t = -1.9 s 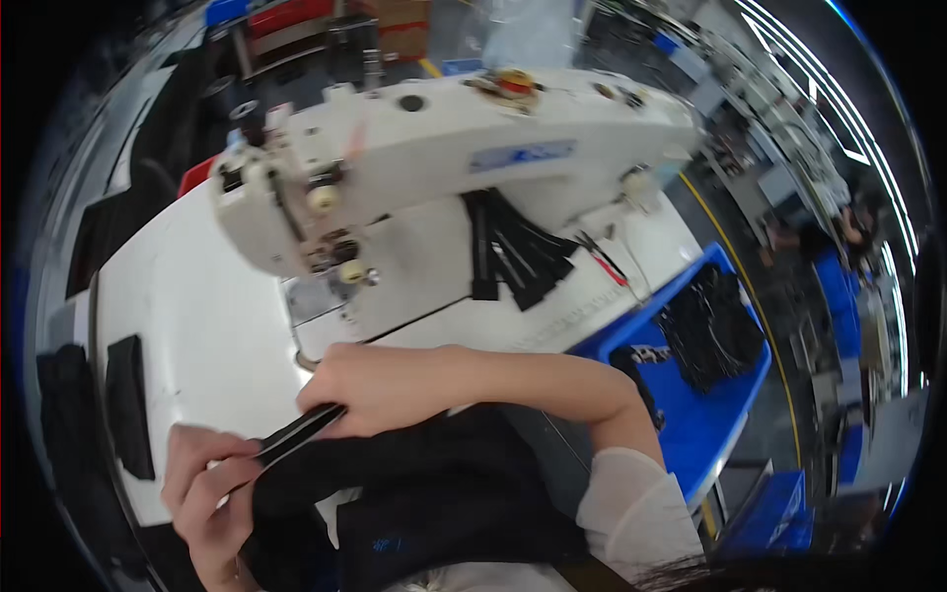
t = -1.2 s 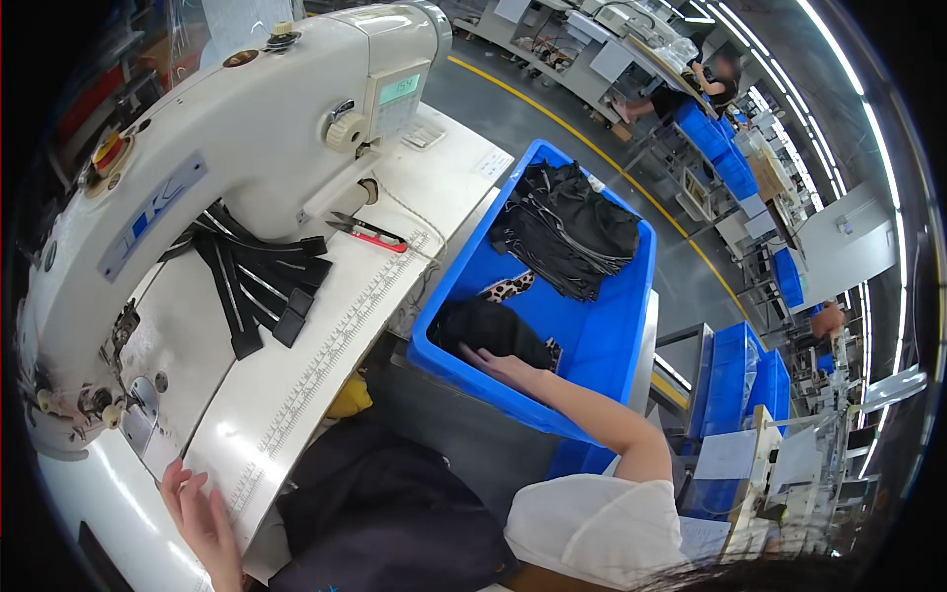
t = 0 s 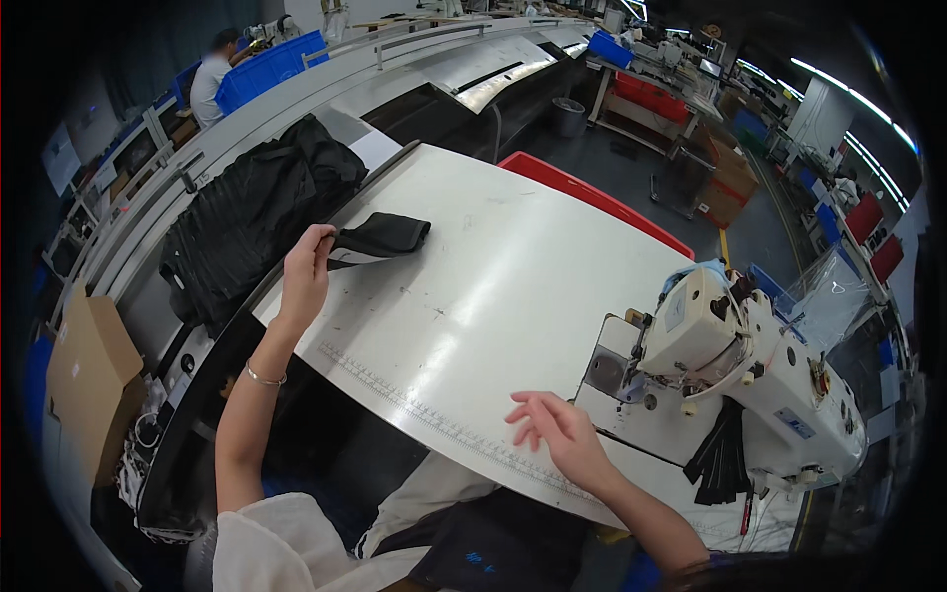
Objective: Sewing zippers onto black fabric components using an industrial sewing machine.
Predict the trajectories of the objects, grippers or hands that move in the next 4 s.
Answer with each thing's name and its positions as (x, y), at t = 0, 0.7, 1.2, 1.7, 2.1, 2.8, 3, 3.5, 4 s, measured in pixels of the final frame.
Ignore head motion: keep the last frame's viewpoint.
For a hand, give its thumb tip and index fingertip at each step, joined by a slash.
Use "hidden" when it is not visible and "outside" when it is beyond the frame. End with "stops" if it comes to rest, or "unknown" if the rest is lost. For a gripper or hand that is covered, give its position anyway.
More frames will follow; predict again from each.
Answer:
black fabric pouch with white label: (376, 240) (477, 360) (495, 373) (541, 413) (546, 410) (550, 402) (580, 395) (586, 378) (586, 378)
left hand: (337, 255)/(338, 243) (521, 394)/(523, 380) (515, 325)/(516, 323) (602, 352)/(596, 342) (603, 350)/(614, 344) (563, 350)/(579, 337) (581, 348)/(597, 342) (704, 429)/(730, 418) (703, 415)/(720, 400)
right hand: (527, 408)/(512, 401) (442, 440)/(437, 421) (496, 400)/(494, 372) (554, 496)/(549, 463) (571, 460)/(570, 429) (586, 467)/(594, 452) (703, 419)/(709, 409) (722, 412)/(727, 397) (725, 403)/(730, 392)

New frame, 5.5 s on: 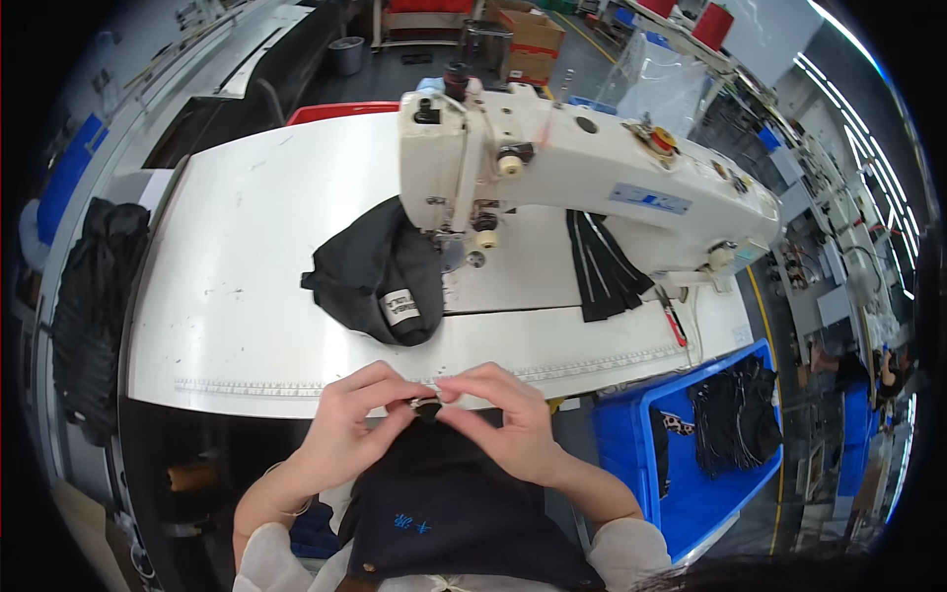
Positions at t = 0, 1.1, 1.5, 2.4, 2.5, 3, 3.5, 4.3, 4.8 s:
black fabric pouch with white label: (377, 274) (377, 274) (377, 274) (345, 238) (343, 239) (308, 232) hidden hidden (309, 255)
black zipper: (426, 407) (442, 393) (453, 446) (445, 349) (445, 350) (447, 361) (440, 380) (441, 372) (442, 367)
left hand: (405, 410)/(427, 391) (309, 382)/(324, 363) (319, 455)/(317, 449) (406, 292)/(406, 278) (406, 297)/(407, 282) (392, 326)/(408, 301) (391, 333)/(404, 316) (394, 328)/(415, 309) (406, 330)/(422, 307)
right hand: (444, 422)/(437, 382) (573, 373)/(562, 360) (526, 455)/(503, 456) (458, 315)/(444, 292) (454, 316)/(442, 293) (461, 335)/(449, 315) (451, 346)/(450, 344) unknown

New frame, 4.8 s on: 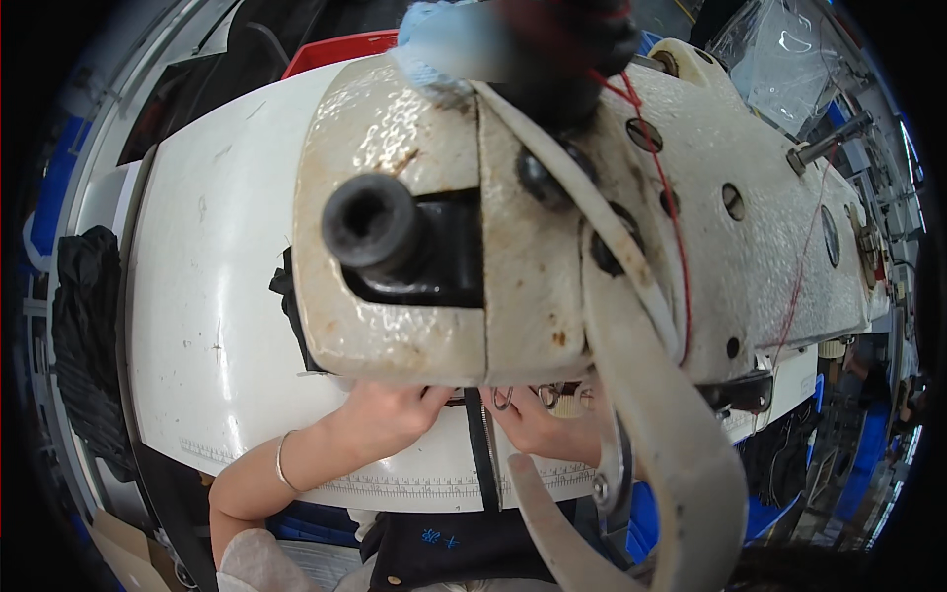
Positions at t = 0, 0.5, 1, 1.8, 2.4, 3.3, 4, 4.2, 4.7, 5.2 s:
black fabric pouch with white label: (289, 303) (298, 287) (296, 277) (317, 315) (339, 385) (307, 302) (376, 453) (376, 474) (403, 423) (398, 412)
black zipper: (479, 440) (480, 426) (486, 425) (478, 417) (474, 442) (476, 419) (484, 421) (475, 409) (479, 417) (476, 421)
left hand: (434, 392)/(456, 365) (428, 374)/(452, 347) (431, 363)/(455, 337) (429, 378)/(427, 363) (447, 432)/(452, 409) (427, 372)/(434, 359) (399, 479)/(394, 462) (362, 447)/(374, 438) (437, 509)/(457, 493) (411, 507)/(434, 488)
right hand: (503, 384)/(470, 373) (502, 374)/(485, 354) (490, 381)/(464, 349) (499, 385)/(479, 369) (503, 428)/(484, 405) (500, 401)/(474, 378) (497, 521)/(480, 494) (506, 507)/(490, 485) (508, 514)/(495, 492) (507, 518)/(494, 495)

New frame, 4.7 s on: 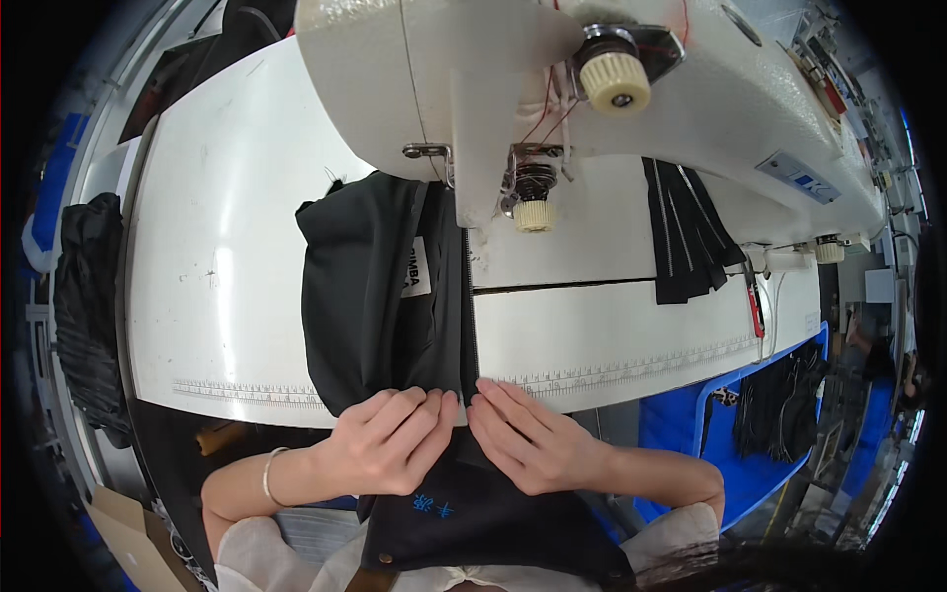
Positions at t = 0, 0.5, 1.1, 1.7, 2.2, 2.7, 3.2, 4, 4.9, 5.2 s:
black zipper: (469, 329) (466, 334) (470, 333) (464, 332) (470, 333) (469, 334) (464, 308) hidden (481, 305) (482, 306)
left hand: (423, 422)/(443, 400) (394, 417)/(417, 386) (436, 425)/(446, 407) (387, 409)/(409, 379) (436, 420)/(451, 397) (440, 419)/(454, 394) (438, 374)/(453, 349) (414, 289)/(444, 262) (404, 301)/(434, 268) (408, 296)/(439, 263)
right hand: (502, 439)/(487, 410) (502, 443)/(486, 413) (500, 445)/(486, 415) (503, 445)/(488, 415) (502, 450)/(488, 419) (506, 448)/(488, 422) (502, 408)/(484, 370) (494, 313)/(488, 296) (501, 311)/(492, 290) (485, 309)/(466, 287)

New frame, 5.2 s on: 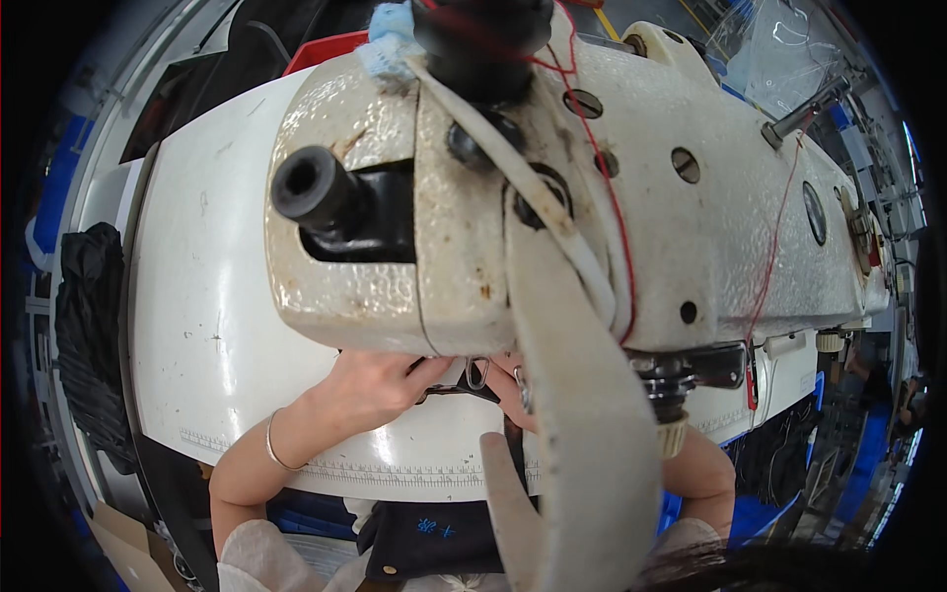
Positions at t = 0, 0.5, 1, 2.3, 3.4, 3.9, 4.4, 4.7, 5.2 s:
black fabric pouch with white label: hidden hidden (347, 360) (271, 377) (271, 316) (313, 285) (301, 337) (310, 327) (338, 379)
black zipper: (488, 391) (461, 441) (429, 497) (427, 475) (442, 424) (460, 410) (448, 529) stops
left hand: (416, 379)/(448, 351) (417, 328)/(428, 310) (416, 440)/(442, 429) (412, 377)/(412, 342) (437, 255)/(460, 219) (316, 402)/(311, 368) (307, 345)/(297, 305) (280, 317)/(275, 274) (383, 367)/(369, 341)
right hand: (491, 392)/(474, 373) (504, 369)/(486, 344) (468, 528)/(453, 512) (464, 433)/(439, 418) (493, 364)/(454, 346) (484, 490)/(449, 463) (375, 333)/(366, 284) (375, 313)/(376, 288) (401, 348)/(401, 332)

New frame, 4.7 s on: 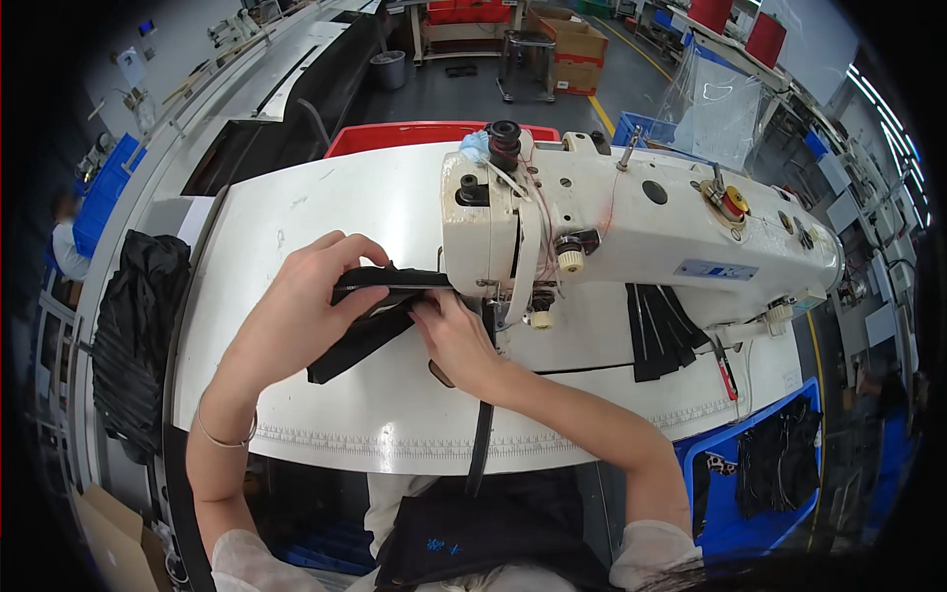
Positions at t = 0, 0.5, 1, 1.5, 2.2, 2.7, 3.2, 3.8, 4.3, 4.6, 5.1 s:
black fabric pouch with white label: (377, 318) (390, 365) (373, 334) (380, 335) (356, 330) (358, 333) (358, 336) (349, 346) (345, 367) (345, 369) (349, 377)
black zipper: (485, 411) (485, 411) (485, 411) (477, 377) (465, 374) (467, 377) (465, 371) (472, 374) (469, 385) (467, 392) (464, 402)
left hand: (370, 292)/(373, 265) (426, 355)/(415, 339) (399, 357)/(418, 338) (448, 349)/(459, 325) (435, 364)/(453, 338) (438, 365)/(454, 338) (437, 368)/(453, 339) (439, 383)/(457, 354) stops
right hand: (419, 325)/(421, 307) (439, 343)/(440, 331) (452, 390)/(449, 373) (484, 484)/(459, 437) (492, 371)/(479, 350) (504, 370)/(485, 354) (503, 365)/(478, 344) (510, 382)/(496, 367) (520, 402)/(523, 398) (517, 406)/(518, 399) (512, 400)/(510, 395)

